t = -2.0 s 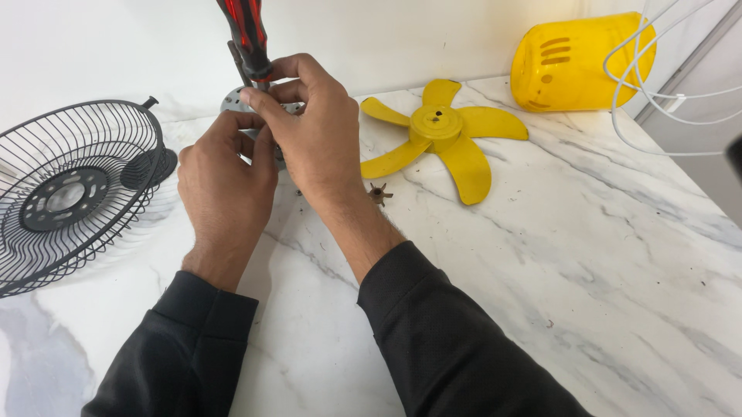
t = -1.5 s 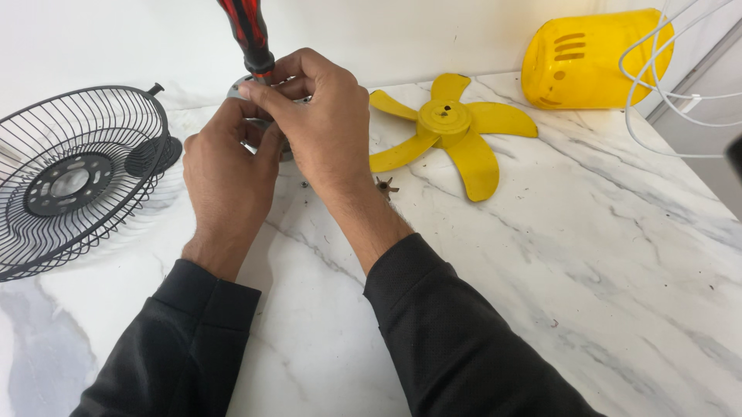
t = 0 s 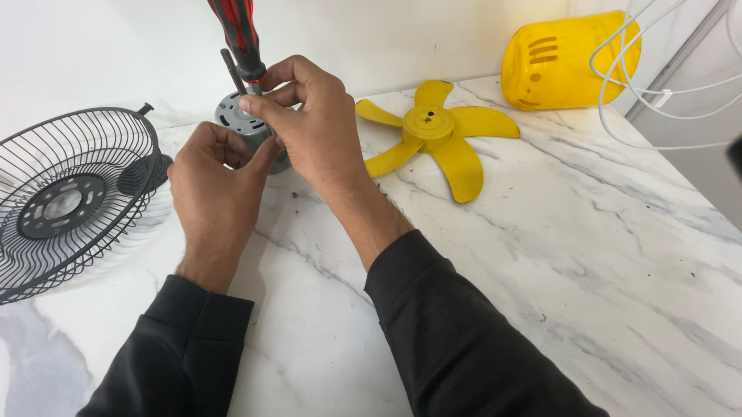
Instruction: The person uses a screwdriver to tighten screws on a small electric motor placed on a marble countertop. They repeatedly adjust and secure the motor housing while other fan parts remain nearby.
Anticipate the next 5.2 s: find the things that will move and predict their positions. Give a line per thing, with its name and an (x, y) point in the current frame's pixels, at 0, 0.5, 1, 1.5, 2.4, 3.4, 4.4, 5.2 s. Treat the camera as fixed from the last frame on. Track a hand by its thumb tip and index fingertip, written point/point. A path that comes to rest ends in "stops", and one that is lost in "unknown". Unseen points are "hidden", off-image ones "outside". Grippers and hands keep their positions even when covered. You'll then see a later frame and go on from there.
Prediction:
red and black screwdriver: (246, 53) (248, 53) (254, 52) (279, 47) (256, 44) (248, 41) (245, 33) (286, 54)
left hand: (282, 140)/(249, 155) (280, 153)/(266, 165) (279, 154)/(267, 167) (271, 156)/(253, 166) (266, 156)/(257, 167) (264, 155)/(244, 160) (266, 156)/(250, 159) (260, 154)/(251, 158)
right hand: (243, 102)/(257, 88) (242, 102)/(262, 65) (245, 100)/(270, 36) (255, 62)/(274, 43) (239, 64)/(257, 16) (237, 62)/(249, 15) (238, 64)/(252, 21) (246, 77)/(270, 52)

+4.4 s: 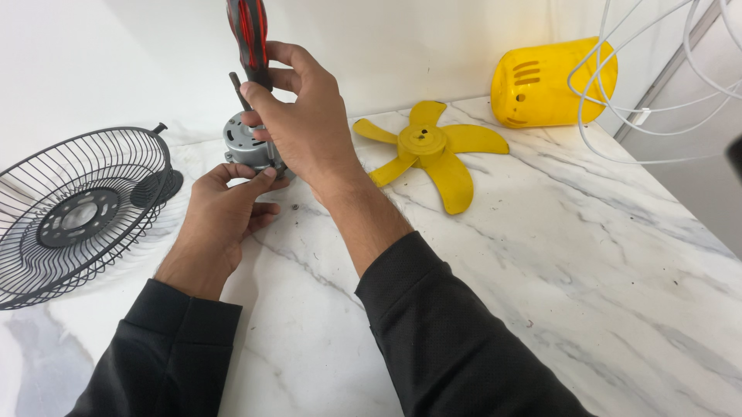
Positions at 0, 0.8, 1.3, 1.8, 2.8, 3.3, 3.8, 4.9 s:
red and black screwdriver: (254, 58) (290, 77) (290, 78) (290, 79) (318, 117) (321, 129) (320, 138) (319, 151)
left hand: (271, 171)/(256, 174) (266, 169)/(257, 173) (264, 168)/(254, 173) (259, 169)/(253, 166) (257, 155)/(243, 161) (245, 161)/(232, 162) (223, 165)/(220, 162) (214, 134)/(211, 142)
right hand: (247, 86)/(260, 47) (254, 97)/(277, 74) (263, 99)/(283, 72) (262, 87)/(277, 71) (311, 141)/(338, 113) (321, 157)/(337, 149) (322, 164)/(337, 155) (315, 174)/(339, 168)

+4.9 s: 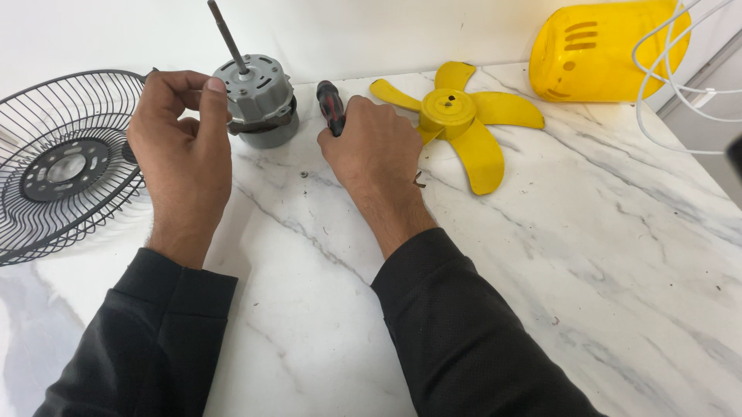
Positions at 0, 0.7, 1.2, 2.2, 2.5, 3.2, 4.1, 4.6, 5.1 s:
red and black screwdriver: (333, 111) (350, 194) stops
left hand: (215, 82)/(212, 92) (217, 76)/(220, 90) (240, 85)/(246, 96) (263, 133)/(196, 109) (284, 141)/(195, 100) (284, 133)/(204, 92) (293, 138)/(220, 104) (284, 142)/(214, 98) (288, 135)/(203, 87)
right hand: (325, 138)/(352, 133) (268, 94)/(269, 78) (244, 106)/(241, 71) (282, 101)/(286, 92) (297, 88)/(312, 88) (270, 127)/(286, 123) (280, 112)/(296, 112) (293, 101)/(294, 92) (276, 113)/(279, 100)

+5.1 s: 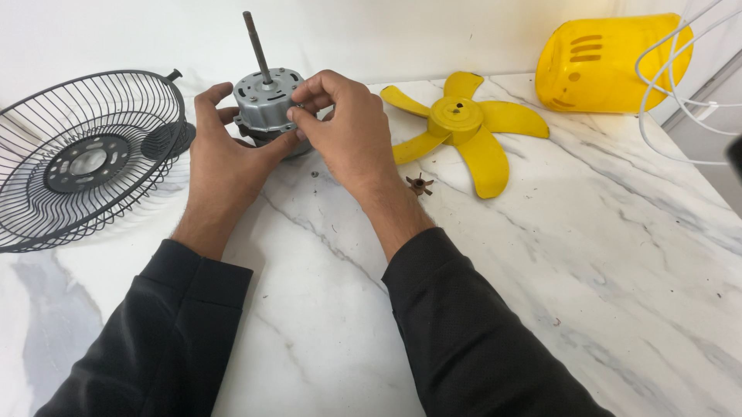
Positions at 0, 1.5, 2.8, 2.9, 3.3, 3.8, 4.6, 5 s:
left hand: (303, 137)/(225, 89) (294, 135)/(236, 90) (295, 136)/(232, 91) (296, 137)/(233, 91) (297, 136)/(234, 90) (296, 135)/(233, 88) (293, 144)/(234, 88) (284, 136)/(246, 115)
right hand: (293, 115)/(297, 103) (283, 103)/(294, 97) (284, 113)/(293, 103) (284, 113)/(293, 103) (287, 107)/(296, 102) (278, 122)/(285, 115) (279, 122)/(282, 121) (279, 126)/(283, 123)

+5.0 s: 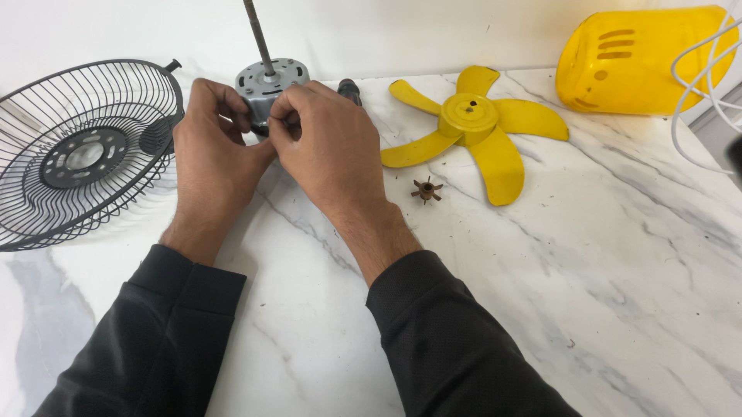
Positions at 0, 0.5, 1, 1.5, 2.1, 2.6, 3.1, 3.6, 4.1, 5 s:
red and black screwdriver: (350, 93) (350, 93) (342, 95) (341, 104) (361, 17) (338, 36) (331, 47) (328, 47) (318, 51) (333, 19)
left hand: (282, 134)/(242, 111) (273, 135)/(267, 121) (286, 132)/(261, 130) (285, 132)/(259, 134) (285, 137)/(257, 136) (283, 134)/(252, 132) (283, 131)/(248, 137) (289, 141)/(253, 142) (279, 134)/(256, 144) (283, 135)/(253, 128)
right hand: (275, 124)/(280, 121) (271, 122)/(280, 124) (332, 140)/(342, 121) (335, 132)/(355, 108) (347, 31)/outside (319, 46)/(349, 3) (317, 64)/(336, 39) (311, 65)/(331, 47) (301, 68)/(324, 55) (310, 40)/(325, 34)

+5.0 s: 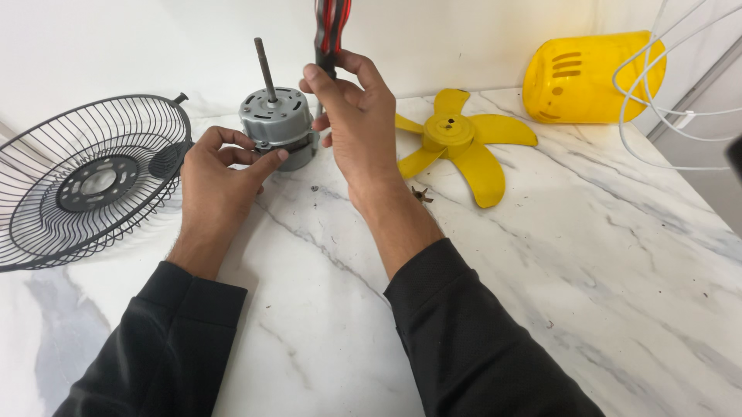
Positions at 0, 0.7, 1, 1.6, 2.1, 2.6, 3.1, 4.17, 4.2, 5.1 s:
red and black screwdriver: (327, 53) (264, 31) (260, 32) (260, 33) (248, 36) (249, 33) (253, 33) (243, 39) stops
grey metal fan motor with shaft: (279, 126) (265, 122) (263, 122) (262, 122) (263, 123) (262, 123) (262, 122) (260, 123) (260, 124) (257, 117)
right hand: (307, 71)/(319, 65) (247, 59)/(261, 46) (240, 58)/(257, 45) (239, 58)/(256, 46) (230, 62)/(249, 52) (240, 61)/(266, 43) (240, 59)/(254, 46) (233, 66)/(251, 52) (233, 65)/(251, 51) (225, 67)/(257, 52)

